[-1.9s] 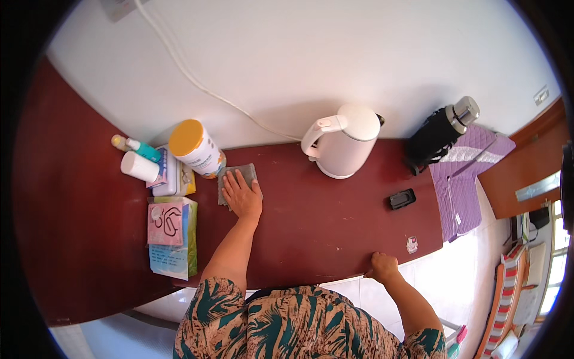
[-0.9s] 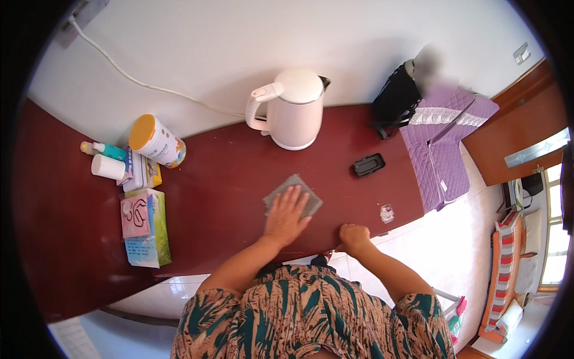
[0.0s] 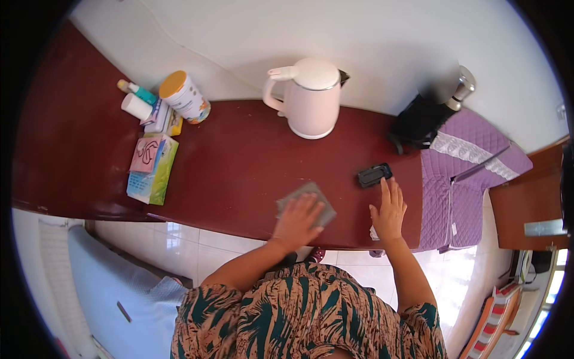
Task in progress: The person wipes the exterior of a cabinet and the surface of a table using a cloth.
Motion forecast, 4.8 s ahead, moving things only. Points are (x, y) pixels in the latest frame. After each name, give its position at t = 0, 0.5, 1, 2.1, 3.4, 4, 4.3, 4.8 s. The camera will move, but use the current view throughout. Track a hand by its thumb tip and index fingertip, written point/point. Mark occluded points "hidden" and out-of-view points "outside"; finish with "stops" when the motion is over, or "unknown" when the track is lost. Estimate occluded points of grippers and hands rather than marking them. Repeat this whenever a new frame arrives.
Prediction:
gray cleaning cloth: (307, 206) (200, 186) (287, 208) (273, 177) (385, 188) (287, 167) (277, 166) (342, 171)
small black plastic holder: (374, 175) (376, 174) (289, 168) (235, 178) stops
left hand: (318, 227)/(318, 202) (217, 184)/(201, 173) (305, 230)/(306, 207) (292, 185)/(279, 165) (396, 208)/(396, 185) (305, 170)/(292, 153) (296, 167)/(280, 152) (362, 187)/(353, 165)
right hand: (374, 207)/(381, 182) (374, 191)/(365, 167) (289, 185)/(278, 168) (393, 247)/(396, 243) (390, 252)/(400, 243) stops

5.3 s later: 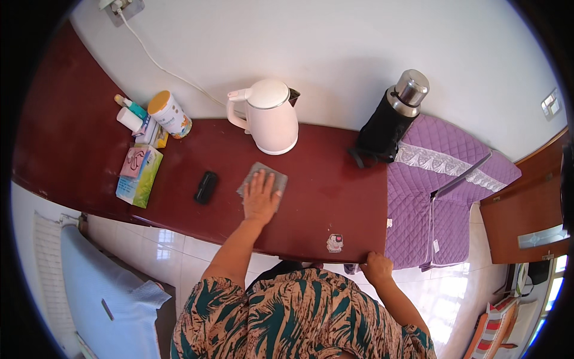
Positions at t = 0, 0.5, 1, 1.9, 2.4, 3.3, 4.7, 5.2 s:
gray cleaning cloth: (262, 183) (235, 159) (277, 188) (321, 143) (328, 142) (351, 208) (360, 248) (371, 179)
left hand: (278, 193)/(272, 175) (249, 161)/(239, 148) (291, 202)/(287, 181) (336, 148)/(326, 132) (339, 158)/(341, 142) (285, 214)/(274, 195) (275, 225)/(264, 207) unknown
right hand: (360, 266)/(370, 260) (364, 268)/(372, 264) (359, 270)/(370, 266) (356, 272)/(364, 269) (355, 272)/(364, 269) (345, 233)/(354, 212) (356, 267)/(359, 242) (364, 189)/(375, 170)

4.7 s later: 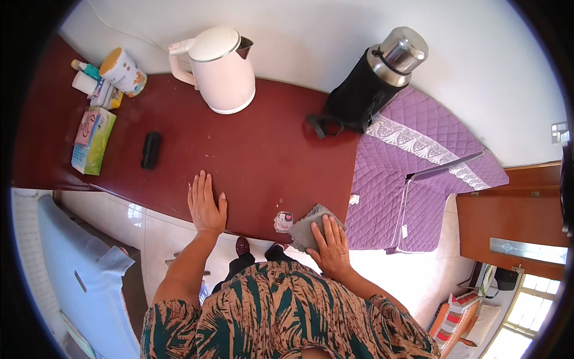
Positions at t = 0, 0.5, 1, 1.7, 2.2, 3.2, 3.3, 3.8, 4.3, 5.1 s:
gray cleaning cloth: (315, 229) (337, 151) (302, 218) (219, 211) (294, 206) (276, 175) (216, 179) (286, 126) (210, 188) (206, 118)
right hand: (308, 249)/(314, 222) (327, 162)/(343, 141) (294, 237)/(302, 211) (217, 230)/(219, 204) (278, 212)/(299, 199) (262, 190)/(278, 170) (213, 200)/(218, 174) (271, 139)/(287, 117) (211, 203)/(209, 176) (200, 139)/(208, 114)

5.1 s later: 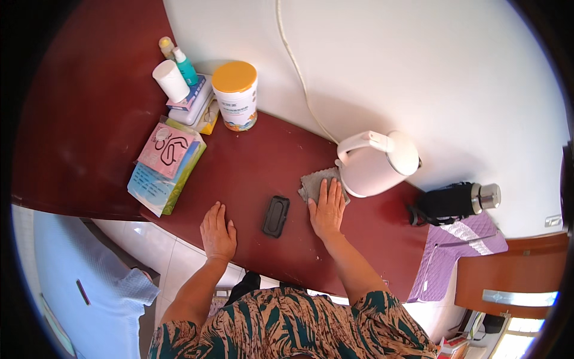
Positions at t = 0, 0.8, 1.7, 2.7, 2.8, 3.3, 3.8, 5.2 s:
gray cleaning cloth: (324, 187) (271, 138) (336, 205) (365, 261) (338, 258) (340, 276) (339, 281) (342, 217)
small black plastic holder: (275, 216) (275, 216) (275, 216) (277, 215) (274, 211) (357, 234) (383, 254) (381, 253)
left hand: (230, 223)/(222, 206) (232, 228)/(225, 210) (233, 224)/(225, 206) (281, 227)/(260, 197) (276, 223)/(257, 193) (338, 239)/(352, 216) (366, 257)/(385, 238) (216, 216)/(206, 204)
right hand: (313, 205)/(328, 185) (267, 153)/(271, 130) (325, 216)/(343, 198) (347, 268)/(368, 256) (324, 271)/(342, 253) (323, 291)/(340, 271) (321, 291)/(339, 271) (328, 230)/(342, 210)

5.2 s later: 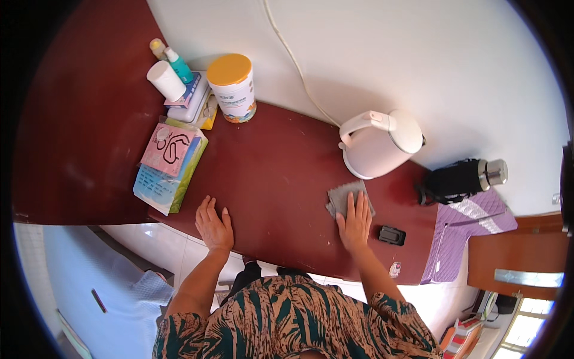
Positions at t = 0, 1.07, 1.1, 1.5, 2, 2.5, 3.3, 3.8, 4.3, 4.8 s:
gray cleaning cloth: (350, 201) (276, 171) (287, 170) (338, 250) (244, 228) (351, 259) (265, 238) (300, 227) (206, 214) (207, 217)
left hand: (224, 210)/(213, 199) (226, 213)/(215, 201) (227, 212)/(215, 200) (228, 211)/(217, 197) (209, 210)/(210, 199) (214, 229)/(208, 214) (248, 239)/(241, 219) (322, 241)/(313, 215) (224, 211)/(204, 197) (220, 216)/(201, 204)
right hand: (336, 215)/(349, 194) (270, 191)/(274, 165) (280, 190)/(286, 164) (324, 262)/(339, 242) (239, 247)/(241, 222) (339, 276)/(347, 255) (335, 267)/(343, 258) (357, 276)/(372, 268) (358, 274)/(374, 263) (359, 274)/(374, 263)

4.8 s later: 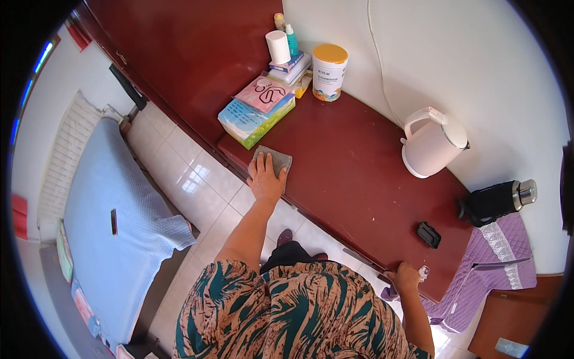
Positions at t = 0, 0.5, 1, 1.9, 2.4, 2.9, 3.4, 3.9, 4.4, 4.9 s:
gray cleaning cloth: (270, 167) (249, 168) (228, 146) (265, 170) (284, 145) (303, 124) (307, 116) (339, 151) (289, 142) (326, 124)
left hand: (282, 171)/(269, 155) (255, 173)/(248, 160) (233, 152)/(229, 141) (283, 173)/(264, 157) (304, 147)/(286, 130) (321, 129)/(304, 111) (326, 121)/(309, 104) (349, 171)/(350, 150) (299, 157)/(298, 136) (340, 133)/(334, 114)
right hand: (385, 274)/(402, 268) (386, 276)/(403, 270) (388, 279)/(404, 273) (385, 276)/(403, 269) (383, 280)/(400, 274) (380, 284)/(399, 280) stops

